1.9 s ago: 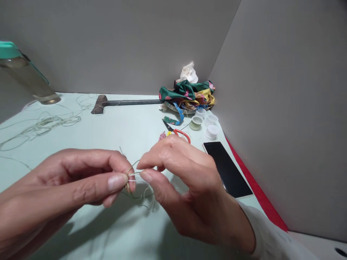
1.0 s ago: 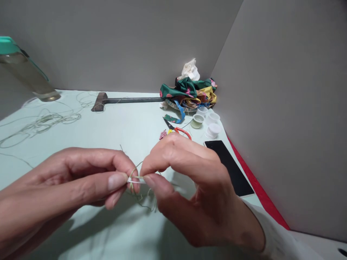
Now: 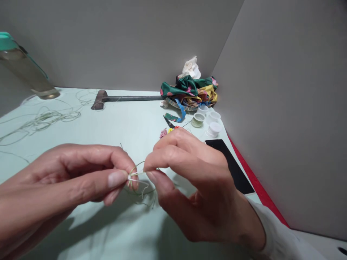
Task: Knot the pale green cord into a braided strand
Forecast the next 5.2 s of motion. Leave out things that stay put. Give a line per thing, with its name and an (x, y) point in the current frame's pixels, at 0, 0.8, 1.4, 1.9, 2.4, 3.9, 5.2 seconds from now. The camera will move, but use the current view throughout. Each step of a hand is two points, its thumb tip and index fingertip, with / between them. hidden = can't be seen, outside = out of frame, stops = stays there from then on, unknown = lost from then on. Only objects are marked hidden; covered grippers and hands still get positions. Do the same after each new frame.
left hand: (114, 173)/(114, 185) (115, 177)/(109, 182) (116, 173)/(105, 190) (123, 174)/(103, 194) (118, 174)/(111, 185) (123, 163)/(117, 179) (128, 167)/(123, 183)
right hand: (159, 170)/(144, 181) (150, 162)/(134, 183) (135, 170)/(138, 182) (136, 175)/(142, 172) (118, 175)/(121, 161) (129, 184)/(145, 192) (130, 184)/(141, 174)

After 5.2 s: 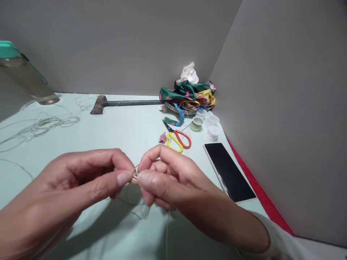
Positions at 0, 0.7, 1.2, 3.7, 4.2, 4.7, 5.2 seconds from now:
pale green braided cord: (134, 177) (132, 192) (109, 232) (111, 223) outside hidden hidden
left hand: (129, 172)/(123, 188) (127, 185)/(122, 211) (100, 228)/(102, 248) (109, 214)/(105, 232) outside unknown
right hand: (131, 190)/(142, 180) (129, 195)/(142, 200) (110, 241)/(120, 243) (117, 219)/(123, 223) outside/(105, 252) unknown

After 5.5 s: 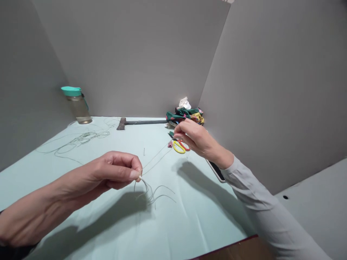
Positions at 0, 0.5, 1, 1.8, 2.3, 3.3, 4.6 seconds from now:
pale green braided cord: (140, 178) (140, 175) (141, 174) (144, 172) (143, 169) (146, 168) (141, 168)
left hand: (142, 177)/(131, 182) (143, 171)/(133, 180) (145, 169)/(137, 178) (149, 171)/(140, 175) (147, 167)/(139, 174) (152, 166)/(138, 176) (149, 170)/(139, 178)
right hand: (173, 135)/(177, 142) (139, 178)/(145, 173) (141, 177)/(143, 182) (177, 182)/(166, 190) (140, 181)/(135, 191) (157, 172)/(148, 179) (147, 168)/(138, 170)

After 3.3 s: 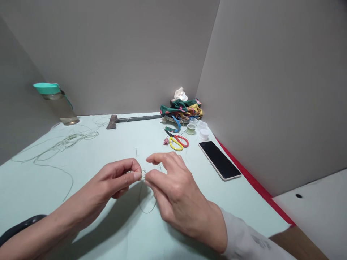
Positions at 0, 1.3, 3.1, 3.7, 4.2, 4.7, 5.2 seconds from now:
pale green braided cord: (143, 176) (137, 175) (158, 198) (146, 205) (139, 185) (136, 186) (140, 187)
right hand: (156, 179)/(146, 187) (144, 174)/(133, 179) (146, 201)/(150, 189) (149, 207)/(147, 201) (145, 183)/(148, 181) (159, 168)/(163, 173) (148, 187)/(148, 194)

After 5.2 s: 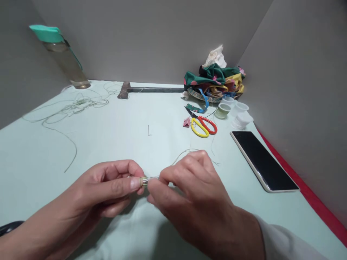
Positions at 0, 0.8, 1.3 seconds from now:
right hand: (157, 184)/(154, 193) (162, 189)/(148, 192) (147, 209)/(146, 229)

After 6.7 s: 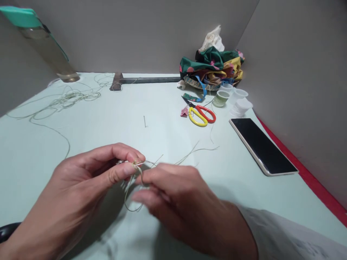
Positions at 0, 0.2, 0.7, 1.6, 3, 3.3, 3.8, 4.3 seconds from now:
pale green braided cord: (136, 165) (136, 165) (132, 161) (130, 158) (136, 170) (139, 172) (140, 171) (145, 167)
left hand: (139, 162)/(130, 168) (141, 160)/(135, 165) (138, 157)/(137, 162) unknown
right hand: (132, 189)/(139, 197) (118, 217)/(139, 216) (161, 162)/(156, 146) (127, 188)/(128, 196) (140, 169)/(138, 175) (145, 167)/(142, 179) (148, 168)/(146, 178) (157, 165)/(149, 172)

